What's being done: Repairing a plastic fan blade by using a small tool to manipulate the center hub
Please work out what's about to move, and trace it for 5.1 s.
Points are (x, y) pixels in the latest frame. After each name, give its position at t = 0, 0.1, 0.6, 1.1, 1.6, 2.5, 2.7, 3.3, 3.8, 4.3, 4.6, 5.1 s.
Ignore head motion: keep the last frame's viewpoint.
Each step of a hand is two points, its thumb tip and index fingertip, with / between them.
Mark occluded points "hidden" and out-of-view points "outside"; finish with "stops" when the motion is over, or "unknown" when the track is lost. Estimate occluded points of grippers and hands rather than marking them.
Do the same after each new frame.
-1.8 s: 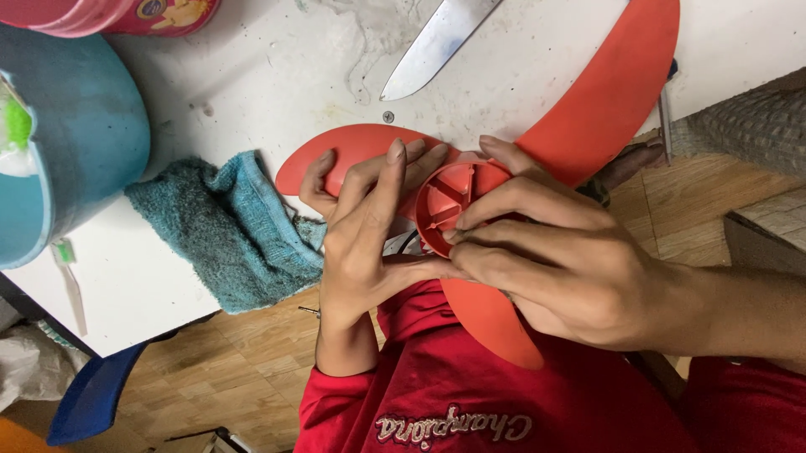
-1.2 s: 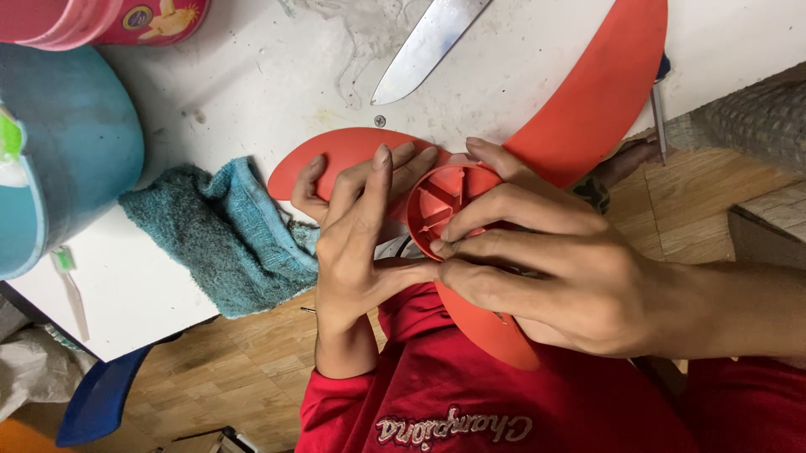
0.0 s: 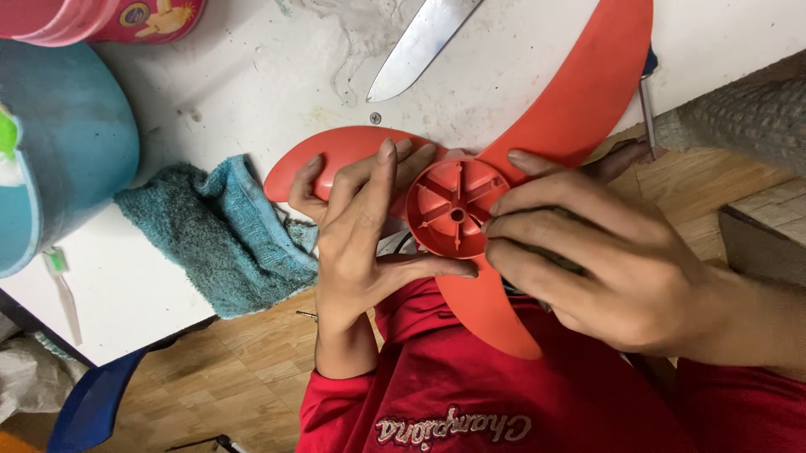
thin metal tool: (477, 220) (473, 225) (470, 230) (475, 226) (477, 226) (482, 223) (482, 224) (481, 225) (478, 230) (478, 232) (474, 238) (471, 234)
right hand: (491, 247)/(490, 247) (498, 254)/(487, 250) (496, 281)/(489, 266) (517, 283)/(504, 261) (507, 285)/(500, 260) (515, 286)/(496, 263) (515, 281)/(497, 260) (515, 286)/(500, 266) (516, 288)/(498, 275) (521, 295)/(496, 273) (515, 295)/(498, 276) (521, 293)/(497, 263)

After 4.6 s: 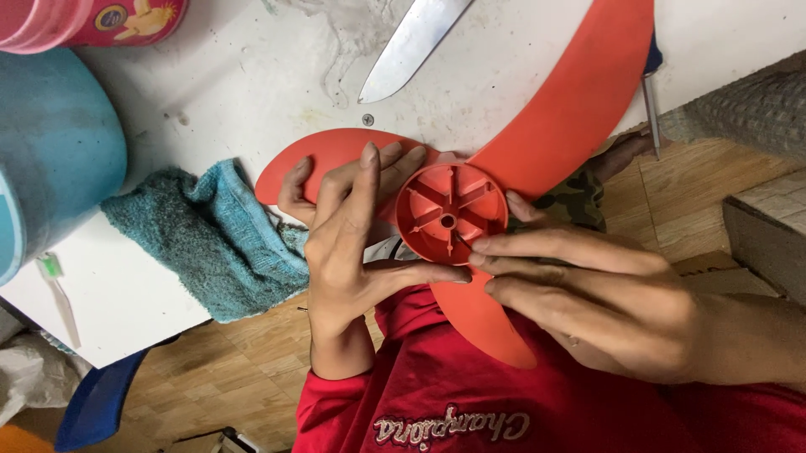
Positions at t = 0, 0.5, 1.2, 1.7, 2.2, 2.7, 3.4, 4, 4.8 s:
thin metal tool: (469, 247) (466, 242) (467, 242) (468, 231) (471, 234) (465, 236) (466, 236) (471, 229) (478, 237)
left hand: (465, 271)/(369, 157) (468, 269)/(374, 158) (469, 267)/(382, 162) (471, 267)/(384, 162) (473, 265)/(385, 160) (472, 267)/(384, 164) (467, 264)/(384, 161) (453, 257)/(418, 172) (424, 251)/(410, 172)
right hand: (511, 307)/(494, 287) (518, 304)/(493, 273) (497, 281)/(494, 261) (503, 248)/(494, 238) (496, 252)/(492, 246) (496, 265)/(490, 254) (529, 280)/(489, 268) (538, 306)/(489, 284) (498, 275)/(491, 254)

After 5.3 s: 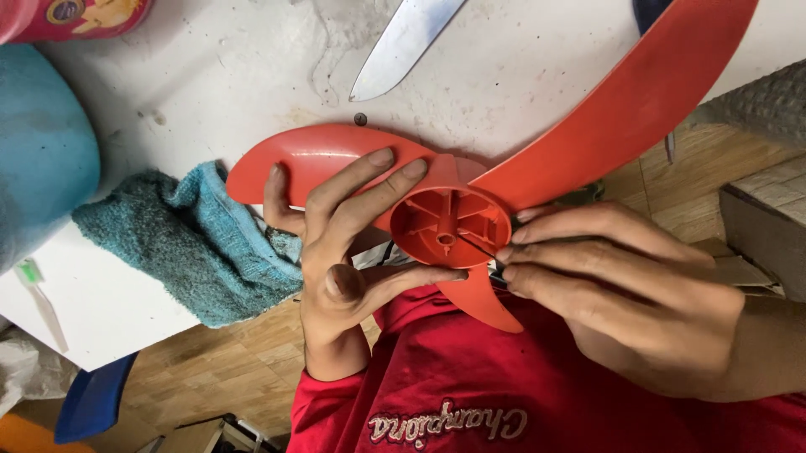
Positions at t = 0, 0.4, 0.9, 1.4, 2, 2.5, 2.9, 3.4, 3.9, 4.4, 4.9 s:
thin metal tool: (484, 250) (483, 255) (480, 252) (474, 253) (473, 255) (476, 254) (474, 253) (486, 252) (478, 251) (511, 284) (482, 227)
left hand: (470, 269)/(336, 286) (470, 273)/(343, 283) (470, 268)/(339, 283) (472, 271)/(346, 268) (470, 269)/(339, 278) (475, 271)/(339, 277) (471, 266)/(344, 276) (474, 273)/(350, 279) (469, 267)/(348, 278) (463, 274)/(384, 219) (450, 277)/(392, 224)
right hand: (545, 308)/(500, 277) (521, 299)/(494, 280) (498, 281)/(501, 294) (525, 332)/(498, 315) (535, 353)/(496, 320) (534, 349)/(497, 316) (519, 337)/(492, 301) (519, 321)/(515, 300) (529, 320)/(497, 296) (559, 347)/(539, 336) (498, 318)/(484, 288)

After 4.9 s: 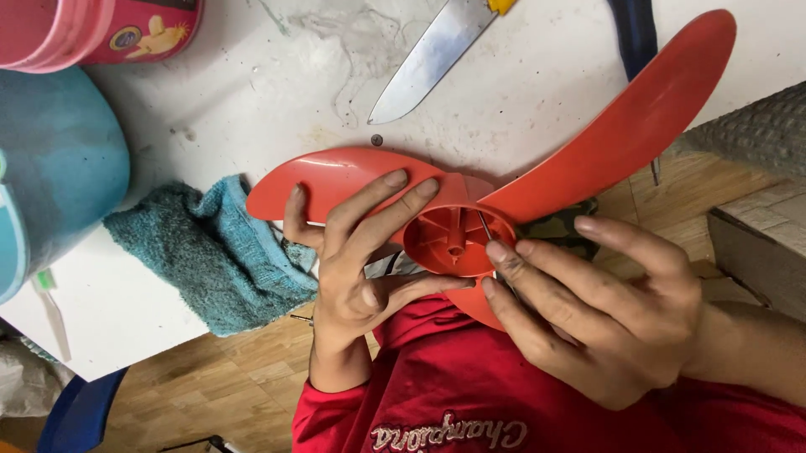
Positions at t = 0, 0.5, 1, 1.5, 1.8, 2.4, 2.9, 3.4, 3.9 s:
thin metal tool: (489, 233) (497, 231) (497, 223) (519, 237) (505, 245) (513, 254) stops
left hand: (458, 280)/(410, 228) (472, 277)/(393, 281) (460, 279)/(427, 204) (458, 294)/(407, 277) (473, 290)/(409, 342) (480, 286)/(404, 342) (476, 290)/(409, 348) (475, 294)/(420, 343) (481, 288)/(420, 353)
right hand: (504, 313)/(490, 288) (531, 277)/(512, 268) (533, 270)/(516, 265) (564, 312)/(543, 276) (495, 300)/(519, 300) (532, 331)/(560, 325) (522, 330)/(534, 318) (526, 347)/(532, 327) (515, 328)/(525, 324)

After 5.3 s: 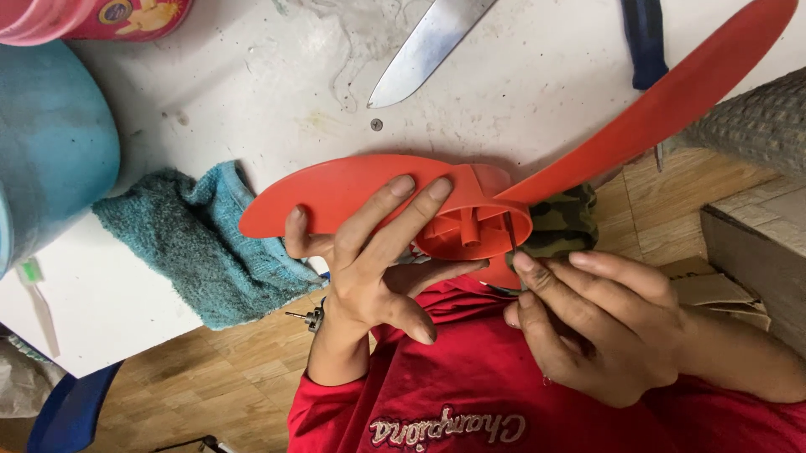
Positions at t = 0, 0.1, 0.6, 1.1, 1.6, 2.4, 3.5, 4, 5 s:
red plastic fan blade: (471, 225) (471, 225) (472, 225) (475, 213) (466, 217) (446, 226) (453, 222) (456, 225) (450, 224)
thin metal tool: (511, 237) (511, 237) (520, 238) (499, 233) (478, 268) (480, 286) (437, 258) (446, 270) (411, 239)
left hand: (486, 274)/(422, 340) (484, 275)/(421, 338) (485, 277)/(419, 340) (485, 266)/(414, 311) (477, 270)/(405, 314) (460, 273)/(401, 319) (440, 300)/(431, 188) stops
right hand: (509, 316)/(524, 310) (511, 315)/(524, 309) (538, 291)/(549, 290) (504, 300)/(510, 291) (523, 326)/(519, 319) (509, 371)/(516, 366) (483, 313)/(472, 298) (491, 305)/(484, 288) (461, 253)/(451, 264)

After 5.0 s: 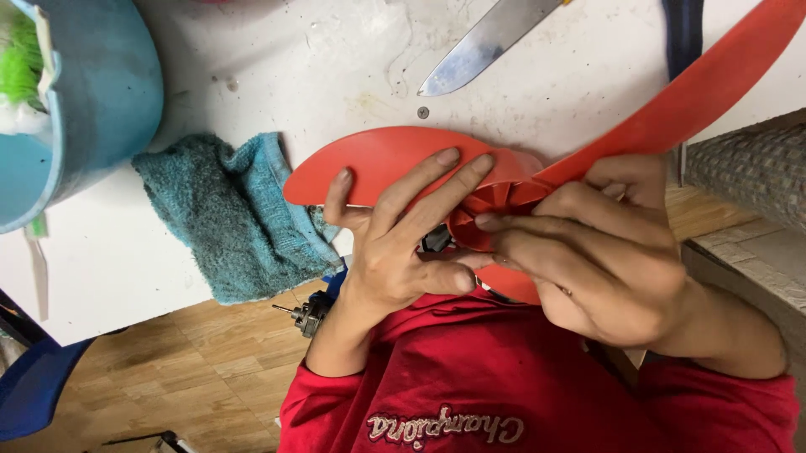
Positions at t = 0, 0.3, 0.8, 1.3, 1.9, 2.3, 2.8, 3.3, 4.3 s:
thin metal tool: (471, 215) (474, 213) (519, 261) (522, 259) (483, 230) (508, 237) (544, 246) (508, 202) (586, 280)
left hand: (488, 279)/(479, 170) (487, 294)/(482, 166) (478, 292)/(477, 165) (476, 288)/(478, 163) (476, 281)/(476, 162) (479, 284)/(476, 164) (489, 268)/(480, 165) (511, 254)/(472, 273) (513, 249)/(489, 241)
right hand: (524, 230)/(505, 243) (512, 233)/(504, 234) (458, 235)/(489, 219) (473, 218)/(485, 223) (495, 272)/(509, 263) (517, 265)/(502, 249) (683, 338)/(586, 271) (524, 246)/(527, 247) (536, 238)/(523, 221)

